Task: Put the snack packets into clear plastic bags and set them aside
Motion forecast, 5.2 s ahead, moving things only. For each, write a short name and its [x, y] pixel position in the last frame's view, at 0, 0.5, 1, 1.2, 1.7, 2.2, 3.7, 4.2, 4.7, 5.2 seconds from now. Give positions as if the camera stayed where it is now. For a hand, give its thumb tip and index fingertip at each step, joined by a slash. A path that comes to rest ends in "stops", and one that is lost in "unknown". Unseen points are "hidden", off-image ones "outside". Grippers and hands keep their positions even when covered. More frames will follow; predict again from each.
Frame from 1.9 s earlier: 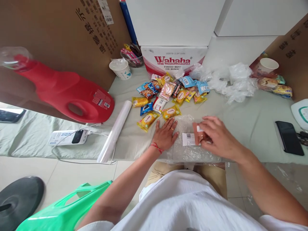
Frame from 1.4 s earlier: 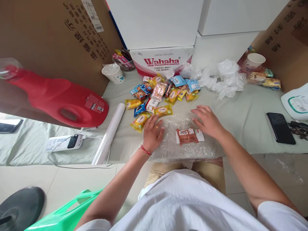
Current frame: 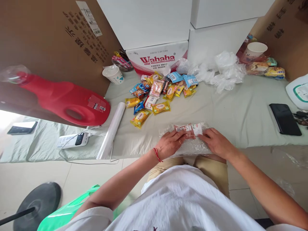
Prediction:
red-brown snack packet with white label: [188, 130] [190, 131] [182, 130] [181, 130] [182, 130] [189, 131] [180, 129] [180, 129] [185, 127] [186, 129]
clear plastic wrap sheet: [188, 139] [189, 138] [180, 137] [179, 137] [174, 131] [189, 130] [174, 129] [179, 128] [182, 124] [184, 127]
left hand: [182, 142]/[188, 135] [180, 139]/[191, 135] [165, 144]/[176, 130] [171, 148]/[173, 134] [159, 134]/[163, 130] [183, 135]/[188, 132] [167, 129]/[161, 121] [176, 124]/[176, 125] [187, 136]/[185, 124] [189, 139]/[185, 124]
right hand: [204, 141]/[195, 139] [197, 148]/[189, 147] [189, 128]/[185, 126] [189, 128]/[185, 127] [188, 128]/[185, 128] [211, 113]/[209, 113] [186, 126]/[184, 126] [180, 130]/[179, 126] [187, 139]/[185, 123] [188, 125]/[188, 126]

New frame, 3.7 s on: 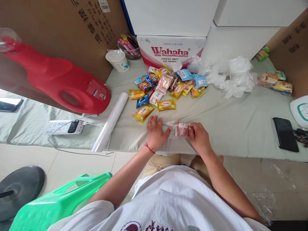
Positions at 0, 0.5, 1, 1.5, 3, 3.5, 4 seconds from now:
red-brown snack packet with white label: [184, 130] [184, 130] [190, 128] [192, 131] [267, 79] hidden hidden
clear plastic wrap sheet: [178, 130] [184, 129] [188, 125] [190, 128] [267, 79] hidden hidden
left hand: [170, 128]/[166, 119] [182, 125]/[182, 126] [191, 138]/[190, 126] [192, 141]/[190, 125] unknown
right hand: [191, 128]/[189, 127] [184, 131]/[183, 127] [192, 142]/[191, 125] [193, 127]/[193, 128] [274, 69]/[273, 70] unknown

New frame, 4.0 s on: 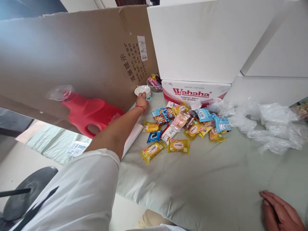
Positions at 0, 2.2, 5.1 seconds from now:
white paper cup with teal print: [143, 93] [222, 187] hidden
crumpled plastic film cover: [142, 89] [304, 135] hidden
left hand: [153, 94]/[149, 90] [218, 208]/[234, 216] [155, 93]/[156, 91]
right hand: [263, 205]/[260, 193] [289, 143]/[282, 134] unknown

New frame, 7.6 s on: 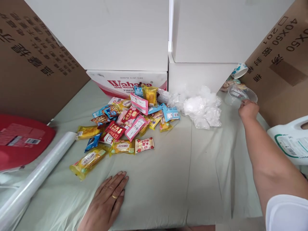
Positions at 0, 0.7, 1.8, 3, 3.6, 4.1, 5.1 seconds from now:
clear plastic wrap sheet: hidden [200, 136] outside outside outside outside outside
left hand: [122, 194]/[130, 177] [115, 199]/[123, 190] [122, 205]/[128, 189] [103, 226]/[97, 215] [139, 197]/[145, 200] [136, 208]/[142, 205] [122, 179]/[125, 178]
right hand: [241, 103]/[239, 102] [205, 132]/[205, 133] [162, 194]/[164, 191] [181, 197]/[185, 192] [170, 218]/[172, 198] [157, 214]/[157, 202] [178, 198]/[180, 193]

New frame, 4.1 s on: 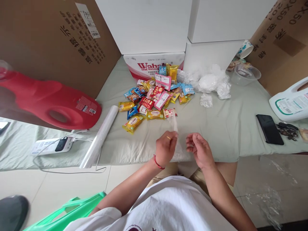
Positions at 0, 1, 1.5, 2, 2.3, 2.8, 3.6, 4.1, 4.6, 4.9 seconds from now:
clear plastic wrap sheet: [175, 132] [185, 134] [184, 136] [180, 145] [185, 140] [184, 140] [181, 139] [181, 144] [186, 141] [186, 141]
left hand: [177, 136]/[179, 137] [163, 125]/[162, 128] [172, 147]/[178, 138] unknown
right hand: [192, 136]/[188, 136] [203, 132]/[201, 135] [197, 129]/[198, 132] [191, 120]/[191, 120] [200, 115]/[203, 109] [209, 132]/[210, 130] [172, 134]/[170, 126] [190, 142]/[185, 131] [181, 109]/[178, 107] [159, 103]/[158, 102]

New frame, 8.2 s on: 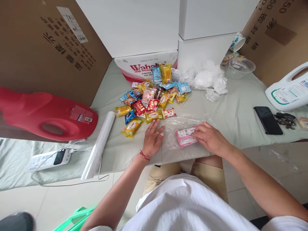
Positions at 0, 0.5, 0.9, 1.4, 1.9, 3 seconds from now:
left hand: [163, 134]/[165, 127] [163, 137]/[163, 138] [182, 148]/[188, 142] [181, 138]/[186, 133] [172, 130]/[171, 123] [158, 147]/[162, 148]
right hand: [196, 136]/[189, 138] [194, 129]/[190, 131] [195, 129]/[191, 130] [188, 118]/[188, 116] [190, 137]/[181, 133] [187, 144]/[178, 141]

